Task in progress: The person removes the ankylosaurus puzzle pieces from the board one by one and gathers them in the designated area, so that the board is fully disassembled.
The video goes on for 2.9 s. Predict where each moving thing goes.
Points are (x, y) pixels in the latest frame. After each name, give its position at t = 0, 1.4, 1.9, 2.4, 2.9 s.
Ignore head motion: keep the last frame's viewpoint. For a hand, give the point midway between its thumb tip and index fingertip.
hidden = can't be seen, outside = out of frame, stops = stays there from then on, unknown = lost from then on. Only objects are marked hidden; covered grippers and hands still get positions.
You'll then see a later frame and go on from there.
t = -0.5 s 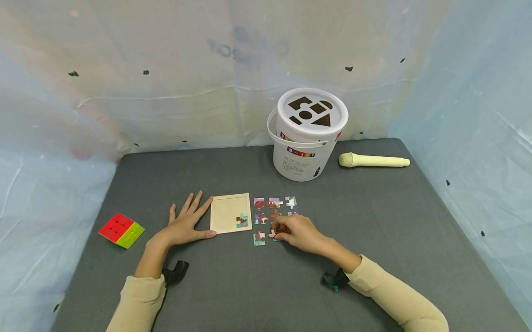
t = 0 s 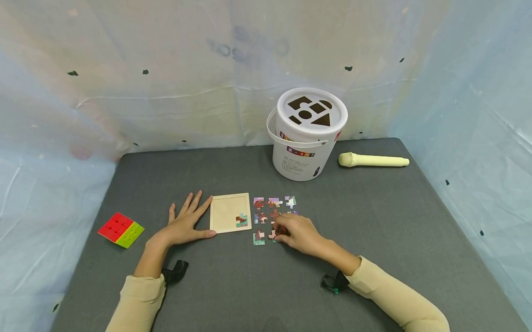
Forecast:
teal and brown corner jigsaw piece: (241, 220) (241, 220) (241, 221) (241, 222) (268, 218)
right hand: (271, 238) (235, 223) (234, 226) (234, 221) (261, 214)

